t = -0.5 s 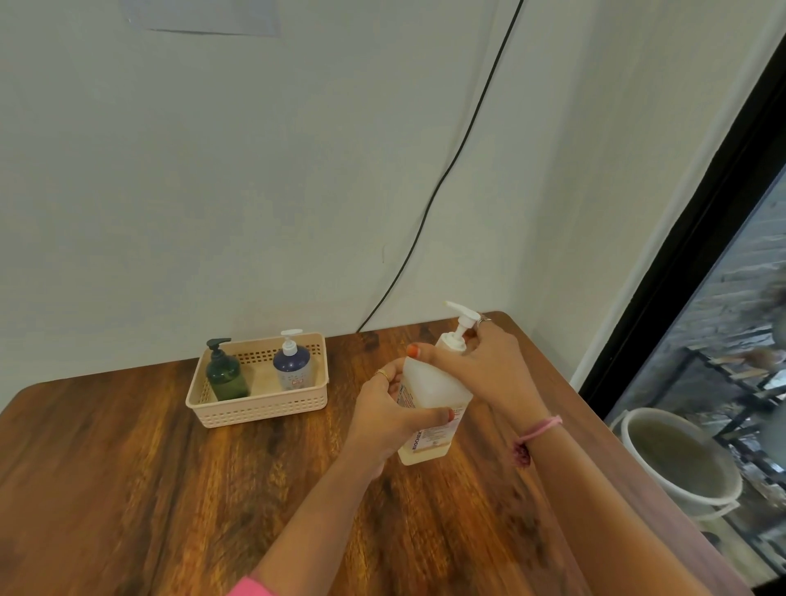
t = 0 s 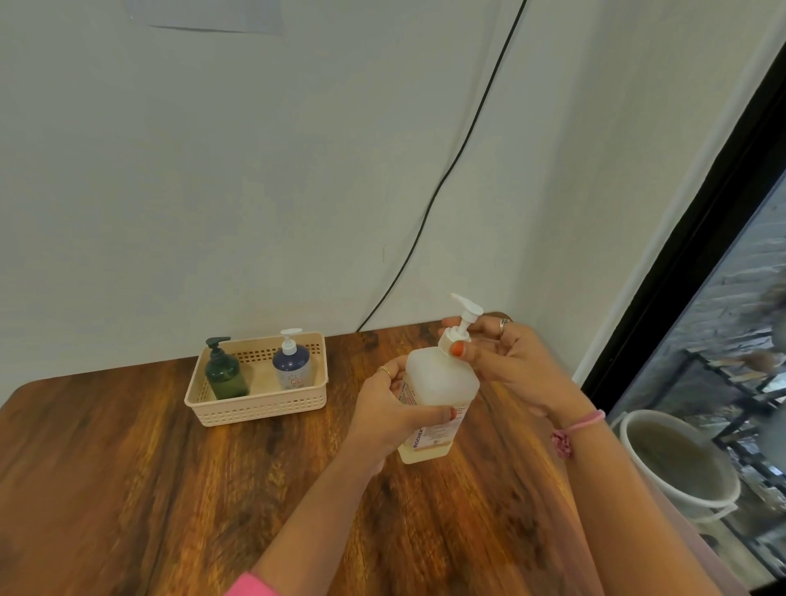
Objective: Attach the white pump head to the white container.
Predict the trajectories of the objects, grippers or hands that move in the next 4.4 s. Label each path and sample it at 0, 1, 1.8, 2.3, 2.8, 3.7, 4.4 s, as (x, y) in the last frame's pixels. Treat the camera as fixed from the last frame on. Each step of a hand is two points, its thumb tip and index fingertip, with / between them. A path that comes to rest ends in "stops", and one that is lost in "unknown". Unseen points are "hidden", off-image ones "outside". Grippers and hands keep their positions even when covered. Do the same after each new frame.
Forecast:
white translucent container: (436, 403) (430, 401) (429, 400) (424, 401) (420, 396) (412, 391) (406, 394)
white pump head: (462, 322) (462, 329) (453, 327) (447, 325) (440, 318) (437, 316) (423, 319)
left hand: (455, 415)/(418, 357) (450, 411)/(417, 363) (448, 409)/(413, 359) (443, 407)/(407, 360) (439, 404)/(402, 357) (432, 401)/(396, 352) (425, 405)/(386, 351)
right hand: (458, 349)/(444, 323) (437, 362)/(447, 331) (425, 358)/(433, 328) (414, 360)/(424, 329) (431, 348)/(423, 316) (398, 351)/(414, 325) (403, 358)/(406, 314)

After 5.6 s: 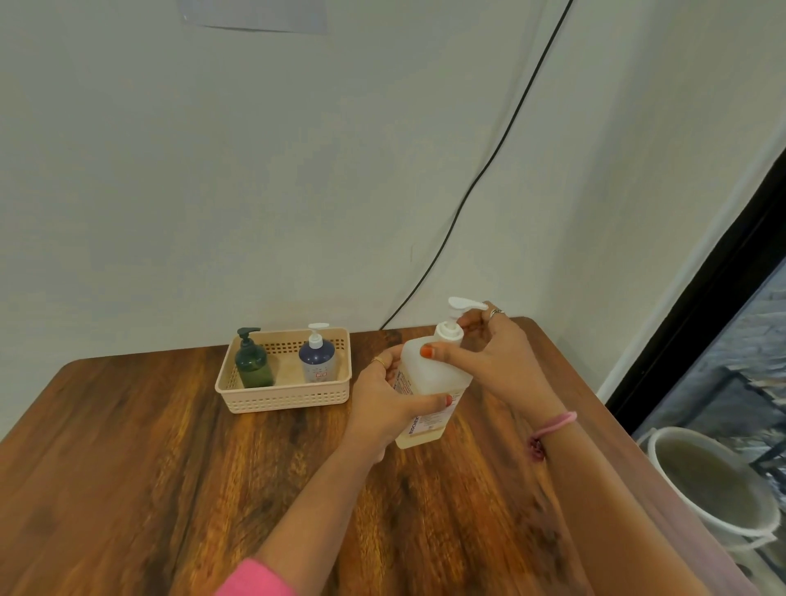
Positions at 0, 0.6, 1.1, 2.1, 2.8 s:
white translucent container: (430, 390) (414, 383) (400, 378) (400, 362) (387, 349)
white pump head: (457, 316) (440, 319) (419, 318) (402, 326) (387, 324)
left hand: (450, 401)/(414, 348) (431, 394)/(397, 343) (415, 389)/(385, 346) (410, 365)/(386, 335) (389, 354)/(367, 337)
right hand: (426, 351)/(449, 320) (414, 354)/(426, 325) (403, 349)/(408, 325) (402, 364)/(410, 342) (388, 353)/(396, 335)

